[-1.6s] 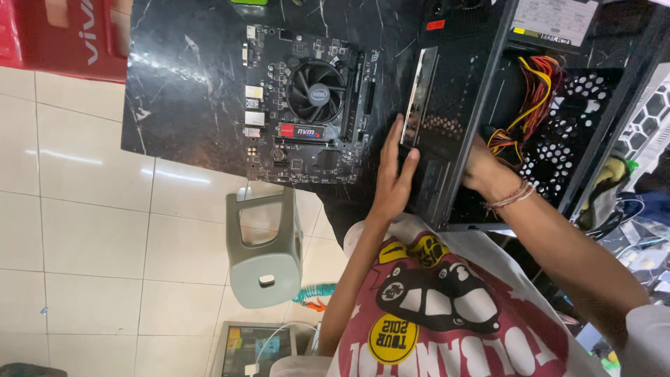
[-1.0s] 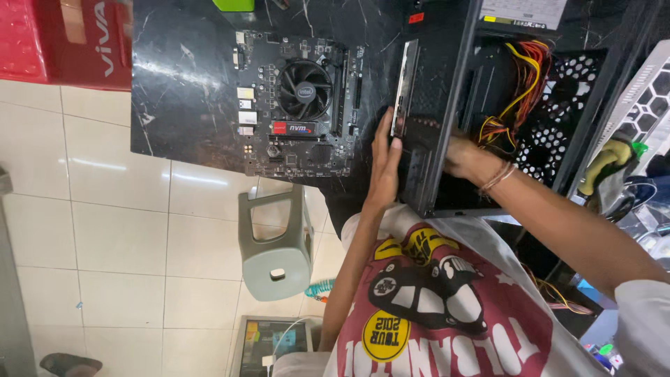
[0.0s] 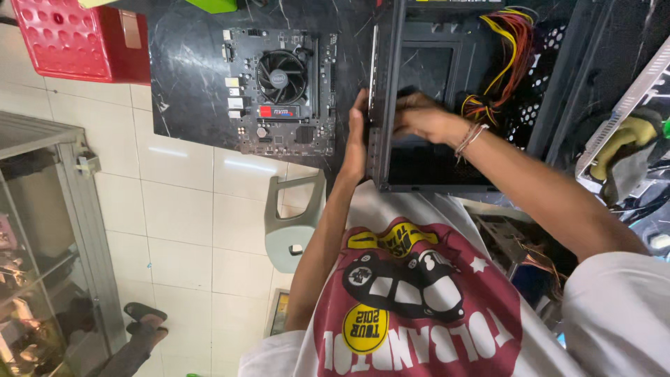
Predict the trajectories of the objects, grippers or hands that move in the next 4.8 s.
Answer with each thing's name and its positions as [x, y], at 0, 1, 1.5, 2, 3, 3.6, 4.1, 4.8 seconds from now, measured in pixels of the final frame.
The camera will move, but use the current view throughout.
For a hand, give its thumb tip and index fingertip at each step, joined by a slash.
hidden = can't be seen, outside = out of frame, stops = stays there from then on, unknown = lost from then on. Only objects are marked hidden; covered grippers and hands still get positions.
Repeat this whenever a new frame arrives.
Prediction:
left hand: [356, 112]/[365, 90] [359, 12]/[366, 14] [365, 7]/[373, 7] outside/[373, 6] [358, 10]/[392, 34] [369, 41]/[400, 79] [375, 85]/[374, 70] [364, 98]/[367, 77]
right hand: [380, 127]/[373, 118] [375, 57]/[376, 59] [372, 43]/[370, 55] [373, 33]/[385, 40] [378, 29]/[374, 38] [376, 74]/[374, 75] [369, 116]/[368, 103] [378, 121]/[372, 111]

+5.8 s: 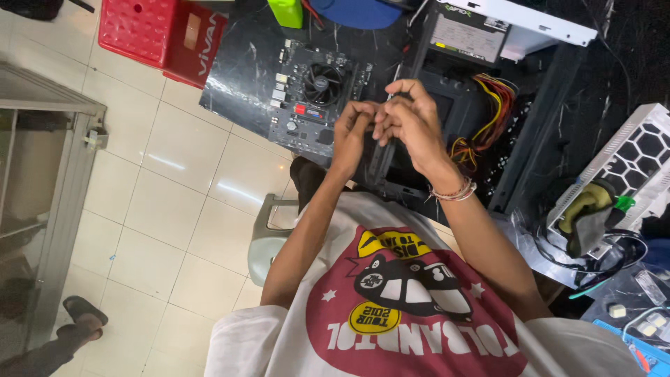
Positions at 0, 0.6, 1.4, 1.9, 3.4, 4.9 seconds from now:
black motherboard with CPU fan: [318, 99] [319, 101] [311, 100] [469, 138] [476, 140] [317, 100]
left hand: [369, 116]/[376, 114] [286, 89]/[270, 74] [263, 95]/[257, 62] [423, 124]/[419, 88] [400, 118]/[406, 92] [288, 94]/[280, 63]
right hand: [389, 111]/[390, 95] [332, 82]/[371, 94] [335, 95]/[369, 101] [518, 149]/[538, 135] [510, 143]/[522, 134] [341, 82]/[364, 80]

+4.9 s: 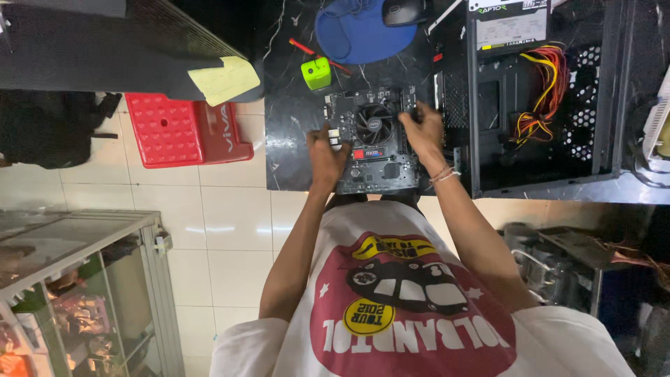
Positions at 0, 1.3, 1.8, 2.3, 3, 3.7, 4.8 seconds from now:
yellow and grey cloth: [664, 141] [664, 141] [664, 141] [664, 141] outside [642, 45] [643, 3]
white honeycomb PC front panel: [660, 120] [660, 120] [660, 120] [660, 120] [660, 120] [660, 120] outside
left hand: [350, 147]/[331, 123] [480, 152]/[466, 169] [665, 216]/outside outside outside outside outside
right hand: [397, 116]/[414, 103] [475, 148]/[487, 138] outside outside outside outside outside

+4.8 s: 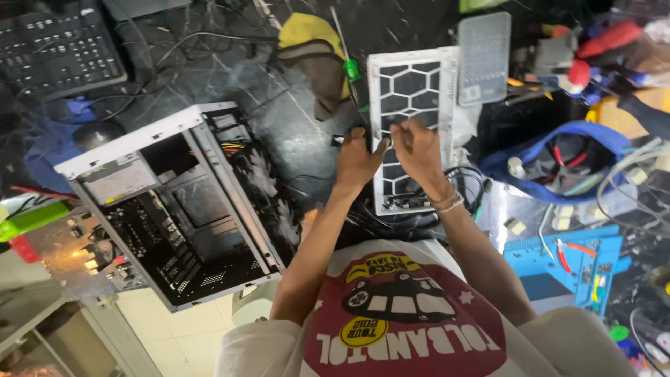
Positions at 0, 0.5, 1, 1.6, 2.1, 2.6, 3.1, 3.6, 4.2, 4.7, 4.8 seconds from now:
white honeycomb PC front panel: [412, 130] [404, 130] [374, 144] [375, 191] [364, 192] [357, 204] [353, 191] [349, 185] stops
black front panel cable bundle: [461, 191] [447, 186] [433, 185] [421, 174] [417, 168] [432, 182] [400, 208] [353, 206] [328, 202] [297, 132] [294, 126]
left hand: [390, 146]/[365, 135] [387, 154]/[377, 141] [337, 170]/[339, 179] [328, 219]/[328, 218] [333, 224]/[338, 225] [331, 238]/[338, 241] [331, 231]/[331, 219] [326, 225]/[322, 216] [295, 222]/[311, 173] [303, 175]/[299, 165] [307, 169]/[290, 152]
right hand: [398, 134]/[398, 137] [423, 210]/[420, 195] [438, 236]/[457, 204] [461, 309]/[448, 237] [433, 176]/[422, 173] [474, 201]/[447, 206] [400, 252]/[414, 274] [349, 266]/[356, 273] [341, 271]/[357, 268] [262, 144]/[268, 151] [240, 141]/[254, 141]

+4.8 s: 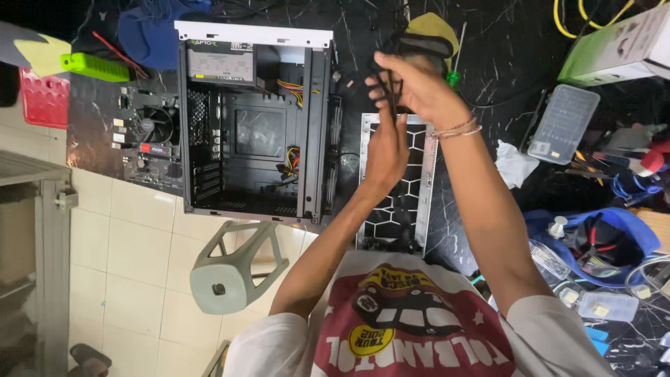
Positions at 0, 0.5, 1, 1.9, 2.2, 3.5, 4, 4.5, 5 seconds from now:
black front panel cable bundle: [389, 96] [409, 93] [403, 85] [414, 103] [413, 104] [376, 80] [368, 78] [375, 92] [366, 92]
left hand: [405, 125]/[392, 106] [396, 113]/[393, 104] [379, 62]/[390, 61] [387, 72]/[391, 81] [384, 79]/[392, 86] [378, 97]/[364, 89] [373, 98]/[366, 91] [369, 103]/[372, 104] [366, 111]/[369, 112]
right hand: [374, 65]/[378, 75] [407, 70]/[412, 87] [398, 102]/[403, 111] [405, 122]/[407, 132] [409, 121]/[419, 130] [372, 83]/[368, 68] [361, 73]/[355, 58] [382, 77]/[371, 64] [354, 67]/[355, 54]

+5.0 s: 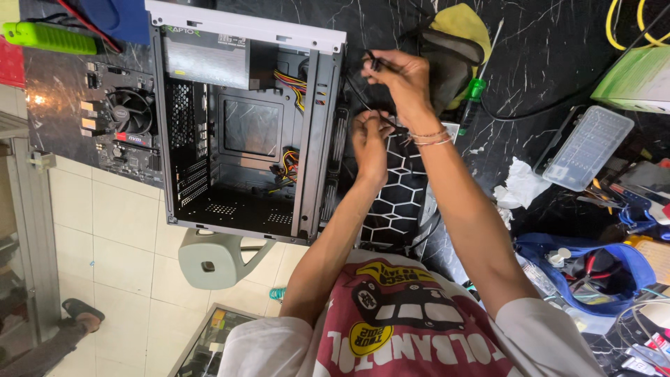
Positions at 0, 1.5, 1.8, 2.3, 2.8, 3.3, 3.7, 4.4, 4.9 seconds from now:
black front panel cable bundle: [377, 99] [375, 102] [373, 103] [370, 112] [369, 109] [386, 109] [377, 119] [395, 119] [394, 148]
left hand: [374, 119]/[377, 120] [369, 116]/[369, 116] [366, 117]/[365, 116] [367, 121]/[369, 118] [372, 115]/[372, 115] [367, 91]/[365, 90] [385, 142]/[378, 134] [383, 120]/[363, 100] [374, 211]/[366, 191]
right hand: [365, 71]/[368, 56] [374, 88]/[378, 108] [358, 74]/[359, 77] [349, 73]/[344, 72] [349, 80]/[350, 72] [389, 139]/[400, 126] [373, 123]/[373, 111] [410, 155]/[406, 134] [430, 195]/[444, 179]

